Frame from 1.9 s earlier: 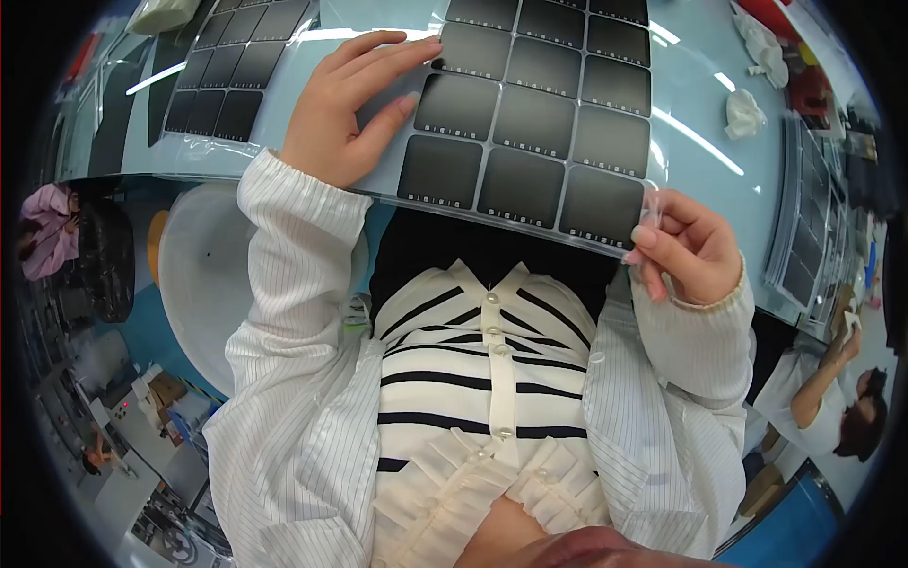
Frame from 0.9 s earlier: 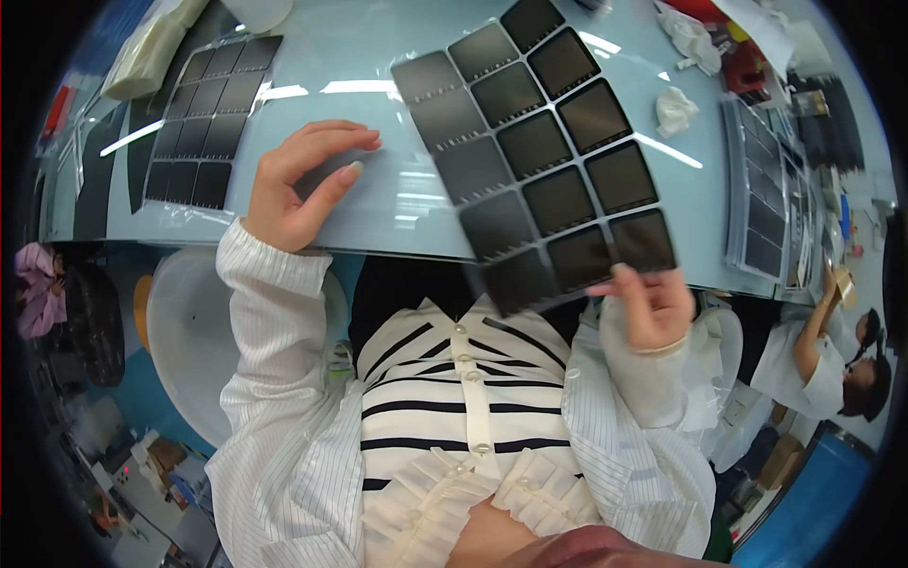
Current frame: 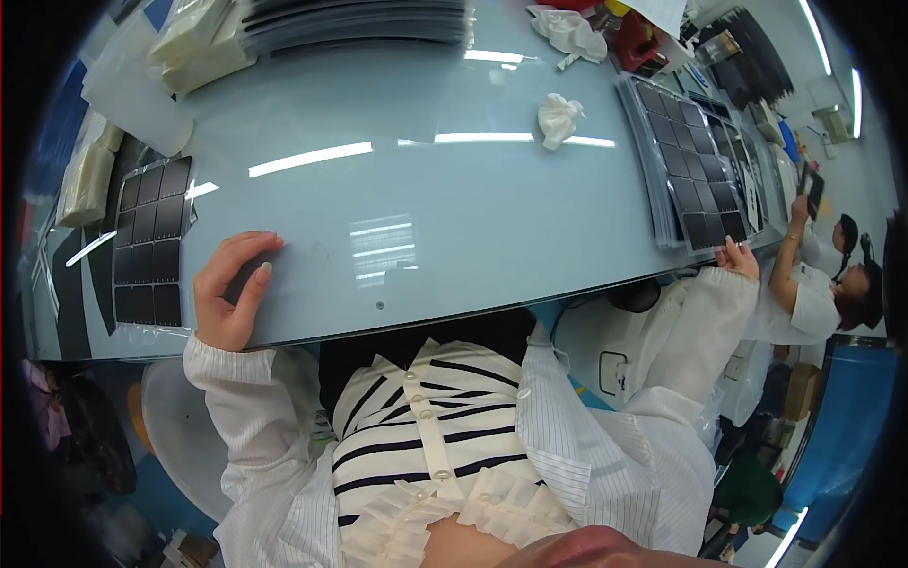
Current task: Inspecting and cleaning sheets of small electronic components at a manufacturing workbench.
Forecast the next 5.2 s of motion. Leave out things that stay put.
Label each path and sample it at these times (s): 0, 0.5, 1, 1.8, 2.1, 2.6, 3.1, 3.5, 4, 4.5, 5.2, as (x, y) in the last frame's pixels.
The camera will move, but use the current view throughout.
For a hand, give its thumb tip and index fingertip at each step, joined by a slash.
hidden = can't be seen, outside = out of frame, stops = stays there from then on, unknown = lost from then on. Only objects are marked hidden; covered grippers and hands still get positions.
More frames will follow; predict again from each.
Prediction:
clear sheet of black panels: (688, 163) (669, 162) stops
clear sheet of black panels: hidden hidden hidden outside outside (295, 204) (163, 235) (124, 288) (172, 301) (142, 301) (180, 269)
clear sheet of black panels: hidden hidden hidden hidden hidden hidden (350, 136) (347, 107) (398, 107) (356, 65) (358, 60)
left hand: (267, 270)/(273, 243) (266, 269)/(273, 243) (263, 260)/(273, 242) (274, 245)/(286, 227) (312, 248)/(334, 216) (148, 260)/(203, 182) (130, 328)/(127, 288) (115, 437)/(90, 353) (116, 439)/(110, 328) (117, 456)/(92, 346) (130, 423)/(123, 324)
right hand: (727, 238)/(730, 236) (730, 227)/(736, 234) outside outside unknown

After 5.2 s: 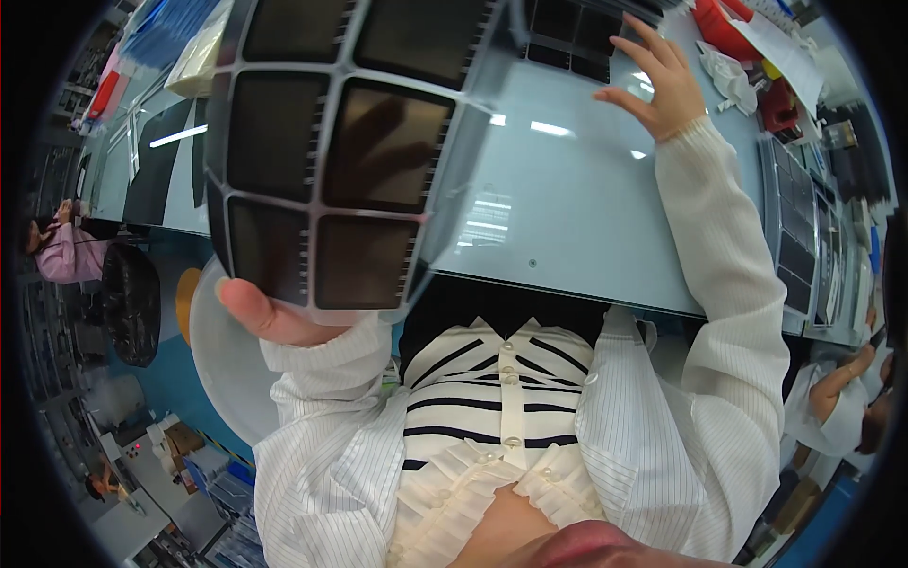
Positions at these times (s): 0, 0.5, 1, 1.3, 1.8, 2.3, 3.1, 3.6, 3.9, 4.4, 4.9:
clear sheet of black panels: (372, 145) (526, 145) (621, 275) (600, 208) (596, 203) (581, 279) (568, 268) (580, 275) (582, 281) (566, 287) (544, 287)
left hand: (216, 293)/(269, 175) (289, 317)/(377, 160) (311, 360)/(502, 245) (273, 315)/(458, 206) (442, 232)/(439, 150) (492, 233)/(545, 171) (439, 223)/(447, 216) (455, 238)/(459, 228) (465, 251)/(470, 236) (437, 253)/(440, 240) (399, 246)/(398, 234)
right hand: (605, 94)/(613, 39) (645, 258)/(632, 201) (721, 238)/(705, 212) (761, 220)/(761, 171) (687, 323)/(698, 255) (680, 298)/(683, 239) (666, 266)/(672, 282) (680, 267)/(687, 283) (681, 273)/(686, 288) (663, 279)/(673, 297) (647, 280)/(663, 299)

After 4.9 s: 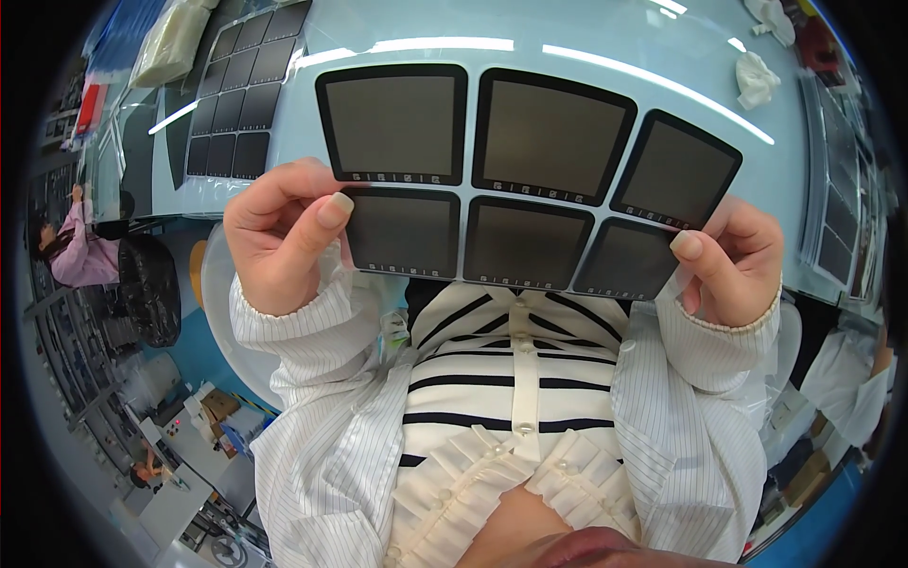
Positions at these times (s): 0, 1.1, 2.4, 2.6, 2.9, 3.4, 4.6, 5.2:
clear sheet of black panels: (528, 244) (645, 179) (544, 115) (544, 109) (573, 145) (593, 148) (731, 106) (653, 64)
left hand: (334, 206)/(337, 191) (410, 166)/(474, 137) (347, 183)/(364, 210) (338, 179)/(368, 199) (327, 198)/(393, 185) (397, 190)/(405, 220) (479, 224)/(493, 229) (397, 187)/(421, 192)
right hand: (676, 235)/(696, 261) (797, 200)/(785, 181) (788, 137)/(773, 77) (792, 135)/(774, 77) (828, 120)/(808, 65) (837, 111)/(816, 59) unknown

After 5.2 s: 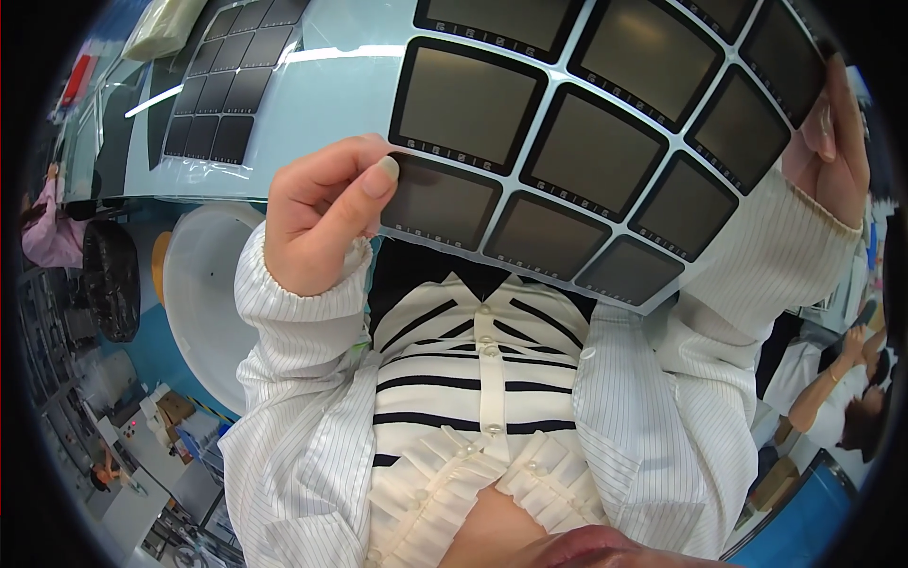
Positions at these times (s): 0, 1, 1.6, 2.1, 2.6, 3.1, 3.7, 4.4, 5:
clear sheet of black panels: (631, 78) (624, 65) (652, 68) (633, 70) (575, 57) (586, 48) (668, 64) (590, 88) (540, 131)
small black-framed panel: hidden (448, 137) (499, 137) (480, 201) (432, 263) (430, 215) (242, 198) hidden hidden
left hand: (384, 173)/(405, 181) (347, 144)/(371, 86) (403, 158)/(422, 93) (439, 223)/(456, 216) (444, 269)/(449, 255) (390, 197)/(396, 170) (244, 197)/(242, 193) (335, 213)/(355, 135) (364, 183)/(401, 137)

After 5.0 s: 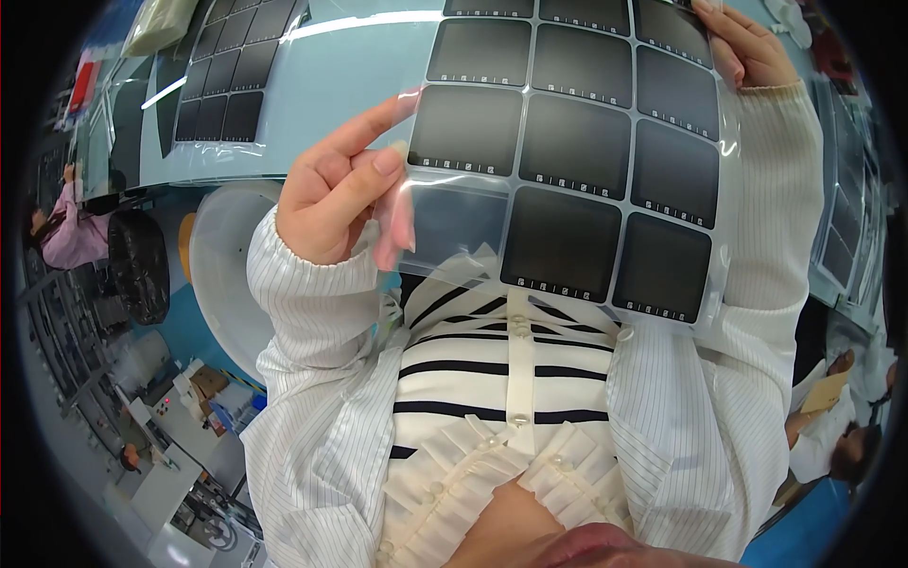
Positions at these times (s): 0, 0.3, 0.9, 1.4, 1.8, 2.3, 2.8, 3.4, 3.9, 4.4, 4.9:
clear sheet of black panels: (579, 92) (570, 96) (556, 105) (545, 112) (547, 93) (565, 85) (539, 85) stops
partly filled sheet of black panels: (234, 64) (234, 64) (234, 64) (234, 64) (234, 64) (234, 64) (237, 73) (230, 76) (211, 71) (270, 94) (230, 92)
small black-framed panel: (187, 121) (187, 121) (187, 121) (187, 121) (187, 121) (187, 121) (191, 126) (175, 145) (162, 120) outside (440, 215)
left hand: (381, 153)/(422, 101) (367, 159)/(406, 106) (371, 181)/(399, 116) (393, 199)/(400, 124) (390, 174)/(374, 102) (204, 140)/(168, 142) (203, 148)/(182, 139) (215, 175)/(221, 154) (216, 145)/(226, 116) (168, 151)/(166, 119) (172, 137)/(165, 138)
right hand: outside/(693, 10) (696, 2)/(685, 12) (686, 6)/(680, 16) (668, 30)/(669, 36) (663, 39)/outside (671, 29)/outside (645, 6)/outside (209, 183)/(186, 129) (195, 86)/(181, 68) outside (481, 241)/(485, 226)

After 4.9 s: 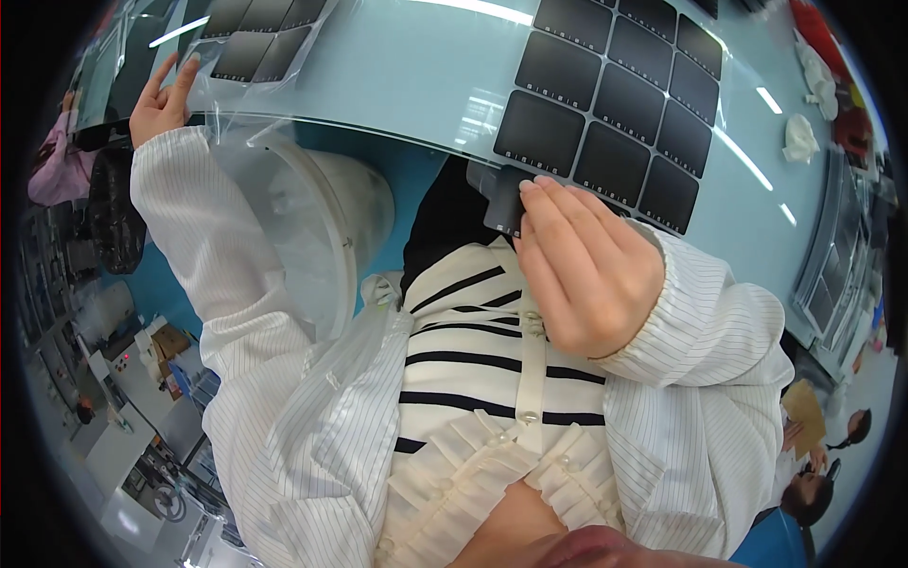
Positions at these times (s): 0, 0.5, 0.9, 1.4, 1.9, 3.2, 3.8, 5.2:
clear sheet of black panels: (627, 104) (627, 104) (627, 104) (626, 106) (627, 105) (608, 103) (628, 97) (607, 129)
partly filled sheet of black panels: (267, 28) (285, 25) stops
small black-framed panel: (511, 202) (500, 196) (499, 196) (502, 195) (515, 200) (508, 181) (511, 184) (487, 229)
crumpled white wipe: (799, 139) (799, 139) (799, 139) (799, 139) (799, 139) (551, 39) (572, 108) (584, 75)
left hand: (193, 64)/(182, 65) (207, 176)/(260, 160) (438, 156)/(485, 158) (468, 184)/(497, 201) (515, 193)/(518, 227) (503, 171)/(496, 223) (505, 174)/(498, 225) (473, 230)/(477, 262)
right hand: (544, 236)/(555, 222) (529, 241)/(537, 215) (525, 238)/(536, 215) (524, 234)/(532, 213) (795, 189)/(815, 163) (599, 23)/(596, 1) (634, 65)/(634, 31) (638, 88)/(632, 61)

